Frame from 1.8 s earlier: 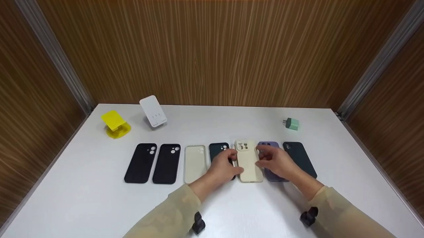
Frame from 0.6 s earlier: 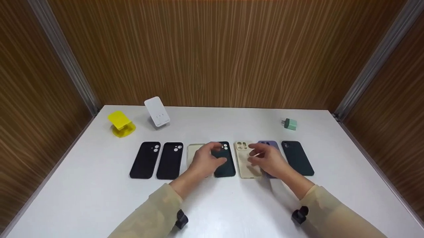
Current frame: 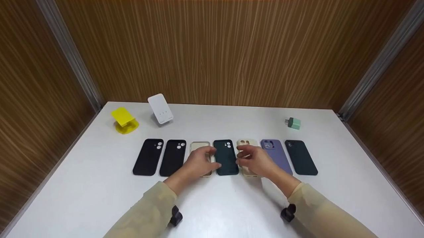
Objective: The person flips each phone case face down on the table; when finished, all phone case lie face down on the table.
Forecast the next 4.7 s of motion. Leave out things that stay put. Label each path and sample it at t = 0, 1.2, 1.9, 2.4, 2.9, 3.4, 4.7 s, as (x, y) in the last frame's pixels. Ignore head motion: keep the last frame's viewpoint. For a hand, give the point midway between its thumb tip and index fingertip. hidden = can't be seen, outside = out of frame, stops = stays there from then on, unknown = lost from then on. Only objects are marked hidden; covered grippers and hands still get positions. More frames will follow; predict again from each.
left hand: (222, 155) (222, 158) (222, 159) (222, 160) (226, 156) (232, 157) (229, 153)
right hand: (240, 153) (239, 155) (240, 151) (238, 151) (238, 151) (236, 150) (230, 152)

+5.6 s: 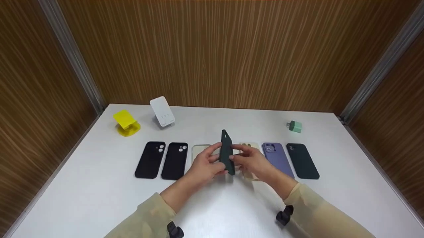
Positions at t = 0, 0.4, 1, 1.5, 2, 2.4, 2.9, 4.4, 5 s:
dark green phone case: (227, 153) (229, 153) (229, 156) (227, 157) (227, 159) stops
left hand: (227, 152) (226, 152) (223, 152) (221, 152) (221, 154) (222, 155) (222, 155) (221, 153) (202, 151)
right hand: (234, 150) (238, 151) (240, 151) (239, 153) (238, 153) (239, 155) (239, 154) (240, 152) (224, 150)

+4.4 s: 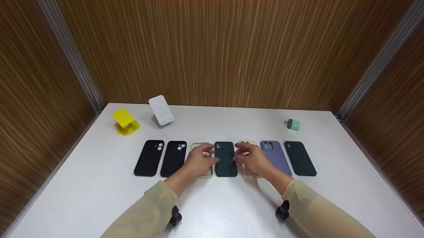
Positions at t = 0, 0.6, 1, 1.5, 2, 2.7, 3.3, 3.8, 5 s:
left hand: (220, 151) (201, 149) (197, 152) (197, 153) (197, 157) (197, 159) stops
right hand: (238, 150) (223, 147) (216, 152) (215, 156) (214, 156) (214, 156) (210, 151) (215, 156) (213, 154)

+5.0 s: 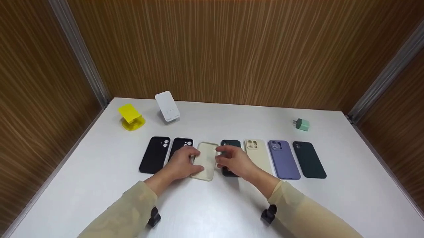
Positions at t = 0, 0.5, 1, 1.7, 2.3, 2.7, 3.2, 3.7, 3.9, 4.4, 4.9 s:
off-white phone case: (205, 161) (205, 161) (204, 158) (204, 157) (205, 159) (207, 158) (207, 158) (208, 157) (207, 157) (209, 152) (210, 148)
left hand: (205, 159) (205, 159) (205, 157) (207, 156) (211, 156) (214, 154) (216, 153) (215, 153) (212, 151) (209, 147) (207, 145)
right hand: (220, 153) (218, 155) (220, 148) (218, 151) (218, 151) (218, 149) (216, 148) (215, 148) (215, 148) (216, 148) (221, 143)

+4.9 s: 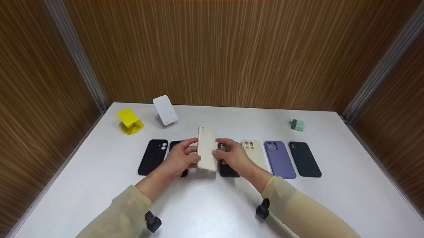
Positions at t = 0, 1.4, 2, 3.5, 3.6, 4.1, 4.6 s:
off-white phone case: (207, 149) (206, 155) (205, 157) stops
left hand: (204, 146) (201, 149) (201, 152) (188, 146) (183, 145) (175, 149) (175, 151)
right hand: (217, 144) (219, 149) (218, 151) (215, 149) (213, 149) (196, 150) (193, 154)

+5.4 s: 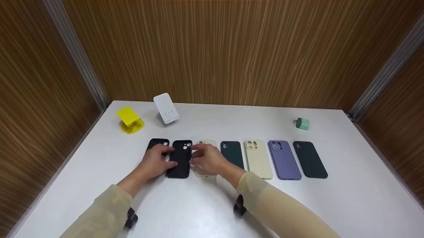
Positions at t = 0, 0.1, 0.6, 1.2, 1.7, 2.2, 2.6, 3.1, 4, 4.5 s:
black phone case: (180, 159) (179, 159) (179, 158) (179, 158) (179, 157) (180, 156) (180, 156) (179, 156) (178, 156) (178, 150)
left hand: (179, 154) (179, 154) (180, 154) (180, 154) (182, 153) (185, 154) (185, 152) (184, 152) (180, 150) (177, 144)
right hand: (194, 153) (194, 153) (194, 149) (194, 148) (194, 148) (192, 147) (190, 145) stops

